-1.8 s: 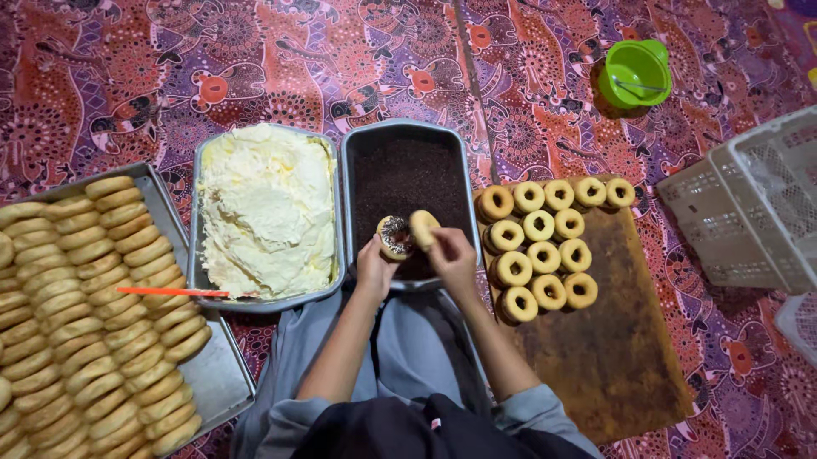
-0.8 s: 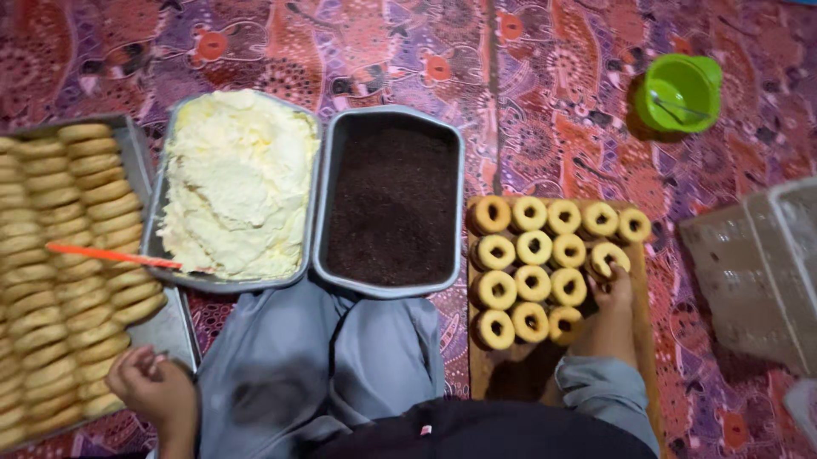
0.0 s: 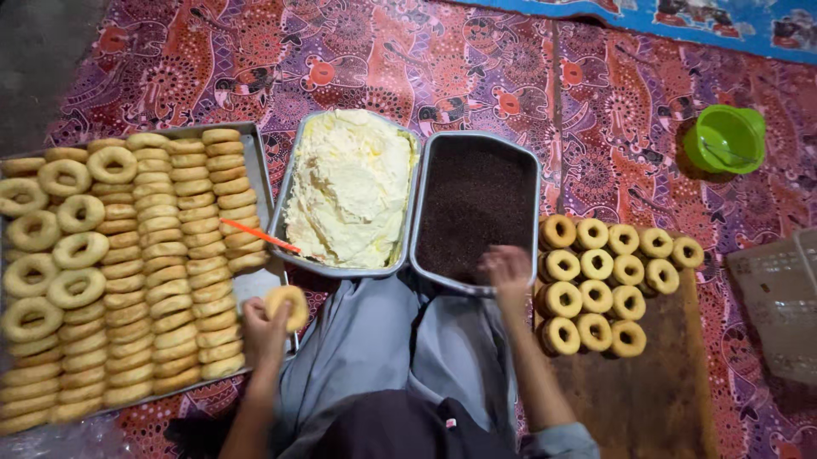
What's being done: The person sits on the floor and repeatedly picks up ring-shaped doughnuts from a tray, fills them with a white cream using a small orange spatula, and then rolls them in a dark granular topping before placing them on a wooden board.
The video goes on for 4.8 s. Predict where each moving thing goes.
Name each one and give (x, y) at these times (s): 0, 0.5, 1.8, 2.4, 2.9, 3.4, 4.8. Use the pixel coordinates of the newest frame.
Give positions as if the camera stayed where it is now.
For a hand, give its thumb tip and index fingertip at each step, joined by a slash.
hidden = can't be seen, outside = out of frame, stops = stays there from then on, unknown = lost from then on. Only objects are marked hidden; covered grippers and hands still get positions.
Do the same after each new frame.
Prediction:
ring doughnut: (287, 307) (311, 300) (361, 243) (491, 238) (471, 223) (663, 281) (678, 273)
ring doughnut: hidden (311, 311) (345, 250) (458, 230) (454, 241) (652, 291) hidden
left hand: (290, 302)/(269, 301) (294, 289)/(307, 285) (325, 246)/(345, 234) (454, 239)/(448, 224) (445, 231)/(458, 222) (433, 255)/(432, 235) (249, 284)/(241, 271)
right hand: (494, 266)/(494, 257) (332, 310)/(323, 287) (375, 261)/(366, 246) (497, 245)/(496, 235) (485, 236)/(500, 215) (662, 286)/(665, 275) (565, 281)/(578, 277)

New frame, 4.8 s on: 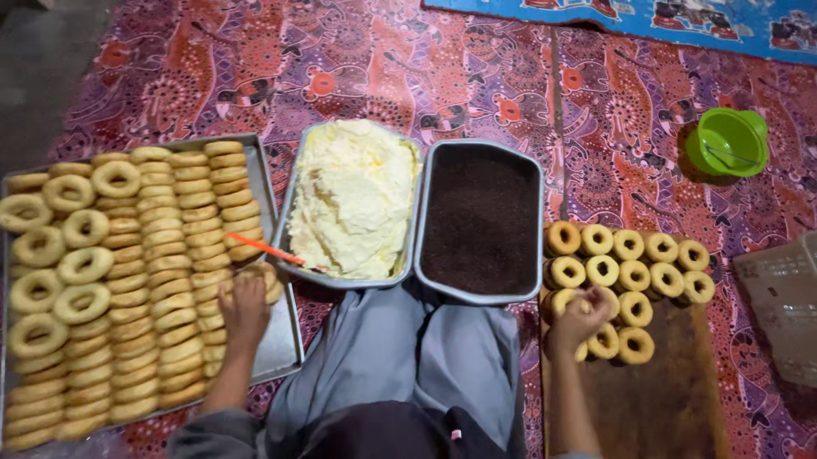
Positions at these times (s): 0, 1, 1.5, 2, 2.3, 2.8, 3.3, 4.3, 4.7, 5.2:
ring doughnut: (262, 279) (359, 203) (326, 245) (372, 242) (429, 240) (498, 247) (483, 235) (677, 316) (659, 312) (659, 312)
ring doughnut: (266, 292) (329, 265) (322, 262) (347, 258) (396, 274) (466, 243) (465, 252) (673, 327) hidden hidden
left hand: (266, 298)/(259, 285) (301, 258)/(322, 248) (303, 253)/(323, 239) (319, 254)/(343, 241) (372, 259)/(397, 253) (467, 253)/(461, 247) (455, 241)/(471, 238) (267, 340)/(260, 332) (246, 265)/(226, 234) (283, 311)/(275, 306)
right hand: (582, 294)/(595, 289) (349, 230)/(346, 214) (340, 249)/(331, 230) (369, 267)/(362, 250) (419, 265)/(420, 250) (508, 252)/(508, 243) (500, 249)/(510, 235) (680, 299)/(671, 299) (680, 306)/(724, 319) (428, 286)/(433, 267)

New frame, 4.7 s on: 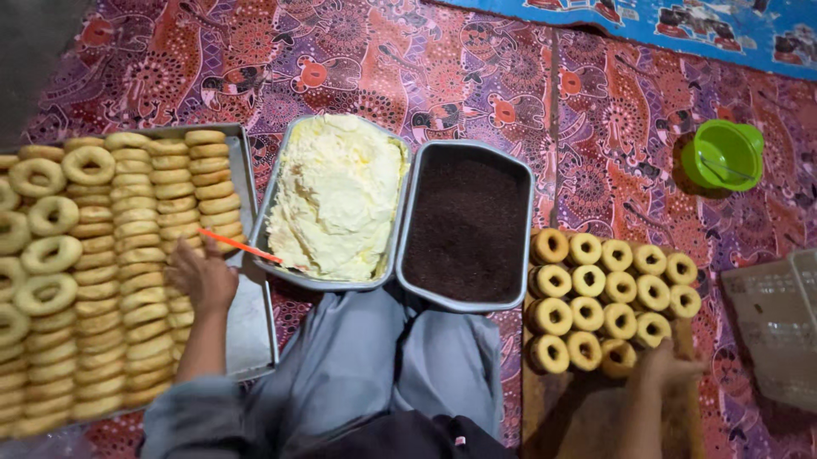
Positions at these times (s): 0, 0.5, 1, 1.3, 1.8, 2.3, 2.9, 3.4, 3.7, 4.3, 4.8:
ring doughnut: hidden (279, 314) (349, 296) (316, 284) (296, 254) (302, 258) (341, 254) (387, 265) (466, 259) (460, 240) (607, 313)
ring doughnut: hidden (261, 323) (310, 315) (301, 294) (304, 270) (303, 275) (308, 269) (351, 274) (416, 258) (445, 253) (601, 323)
left hand: (228, 267)/(207, 235) (266, 316)/(257, 310) (286, 305)/(303, 302) (289, 301)/(299, 283) (283, 267)/(301, 256) (281, 265)/(299, 250) (285, 266)/(307, 248) (332, 271)/(351, 256) (412, 261)/(416, 256) (432, 244)/(448, 240) (420, 259)/(420, 242)
right hand: (669, 326)/(711, 341) (415, 297)/(421, 277) (347, 305)/(351, 287) (314, 293)/(322, 273) (309, 274)/(300, 260) (317, 269)/(310, 253) (333, 284)/(323, 267) (383, 289)/(379, 272) (456, 268)/(459, 257) (479, 260)/(489, 244) (623, 321)/(615, 314)

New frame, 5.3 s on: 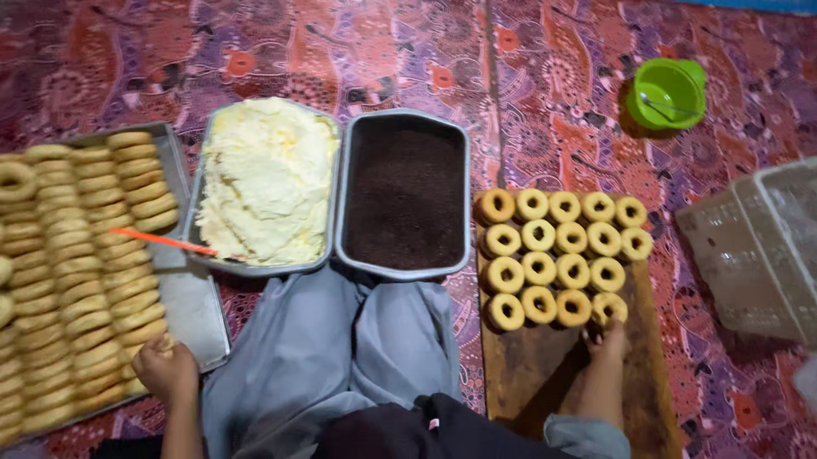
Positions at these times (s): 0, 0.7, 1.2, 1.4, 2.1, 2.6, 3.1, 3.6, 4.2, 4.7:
ring doughnut: hidden (189, 351) (301, 333) (314, 331) (264, 345) (246, 283) (260, 259) (285, 263) (387, 223) (405, 233)
ring doughnut: hidden hidden hidden hidden (247, 301) (289, 196) (276, 209) (306, 234) (429, 237) (416, 219)
ring doughnut: hidden (187, 321) (202, 288) (210, 288) (202, 334) stops
left hand: (178, 337)/(158, 336) (168, 334)/(167, 330) (213, 302)/(190, 301) (213, 298)/(192, 293) (231, 330)/(270, 317) (217, 285)/(240, 268) (237, 253)/(253, 240) (256, 255)/(284, 244) (384, 227)/(384, 225) (390, 227)/(401, 221)
right hand: (613, 302)/(610, 304) (416, 295)/(429, 284) (301, 332)/(298, 319) (329, 312)/(313, 314) (239, 335)/(226, 324) (282, 210)/(270, 195) (270, 233)/(259, 217) (297, 261)/(287, 247) (439, 233)/(436, 225) (422, 230)/(431, 215)

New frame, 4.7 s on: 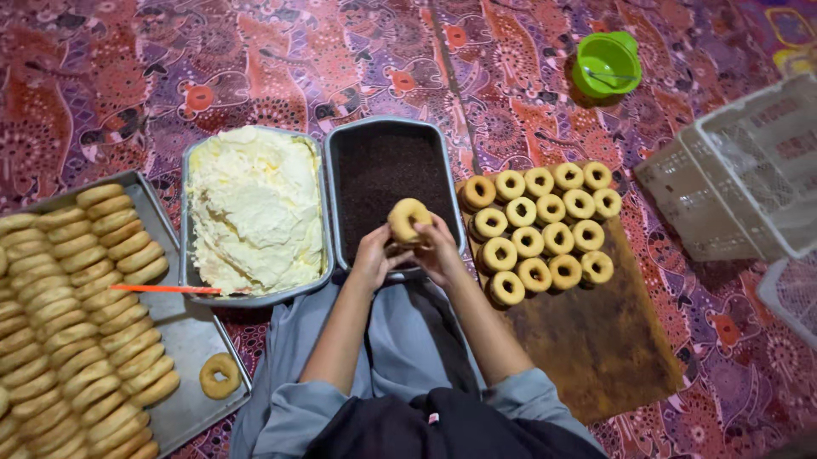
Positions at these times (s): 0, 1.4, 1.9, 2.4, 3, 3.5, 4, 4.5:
ring doughnut: (410, 219) (517, 324) stops
ring doughnut: (220, 375) (177, 393) (275, 394) (253, 301) (264, 304) (329, 272) (382, 230) (407, 237)
ring doughnut: hidden (143, 404) (265, 375) (250, 245) (246, 297) (338, 261) (426, 229) (412, 223)
left hand: (388, 232)/(397, 224) (190, 394)/(160, 401) (234, 378)/(284, 363) (224, 309)/(247, 291) (239, 296)/(258, 276) (315, 273)/(329, 258) (378, 234)/(379, 236) (389, 233)/(398, 231)
right hand: (422, 229)/(426, 213) (421, 323)/(431, 310) (282, 403)/(271, 384) (264, 266)/(252, 255) (273, 301)/(257, 288) (355, 269)/(350, 257) (438, 223)/(435, 215) (426, 224)/(426, 216)

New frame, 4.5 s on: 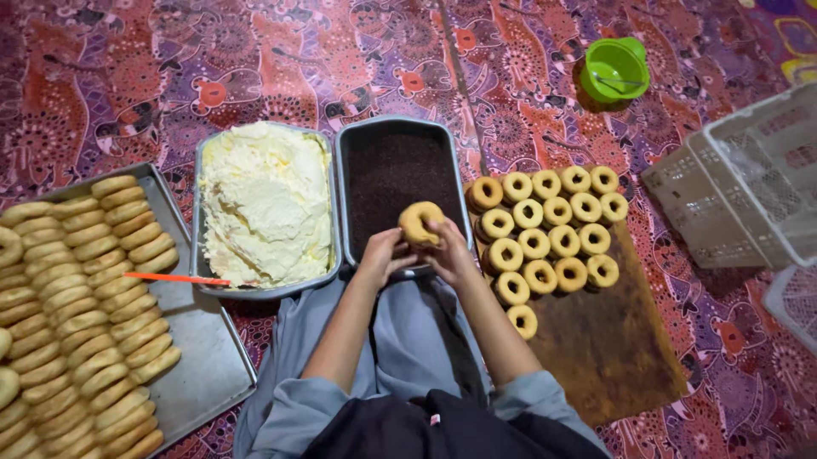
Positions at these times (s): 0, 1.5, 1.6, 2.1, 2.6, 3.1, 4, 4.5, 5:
ring doughnut: (421, 222) (544, 314) stops
ring doughnut: hidden (279, 325) (249, 346) (179, 313) (190, 293) (265, 288) (410, 213) (464, 229) (650, 247)
ring doughnut: hidden (293, 334) (276, 328) (252, 300) (264, 290) (305, 283) (385, 227) (445, 242) (635, 261)
left hand: (398, 232)/(407, 230) (268, 320)/(279, 319) (254, 314)/(270, 310) (227, 293)/(245, 273) (244, 290)/(257, 269) (283, 277)/(300, 258) (372, 229)/(383, 227) (392, 239)/(380, 225) (271, 308)/(264, 300)
right hand: (437, 224)/(436, 215) (312, 320)/(316, 293) (296, 320)/(296, 298) (265, 283)/(249, 274) (265, 286)/(260, 280) (328, 283)/(319, 272) (423, 229)/(423, 217) (469, 236)/(463, 231) (645, 239)/(646, 235)

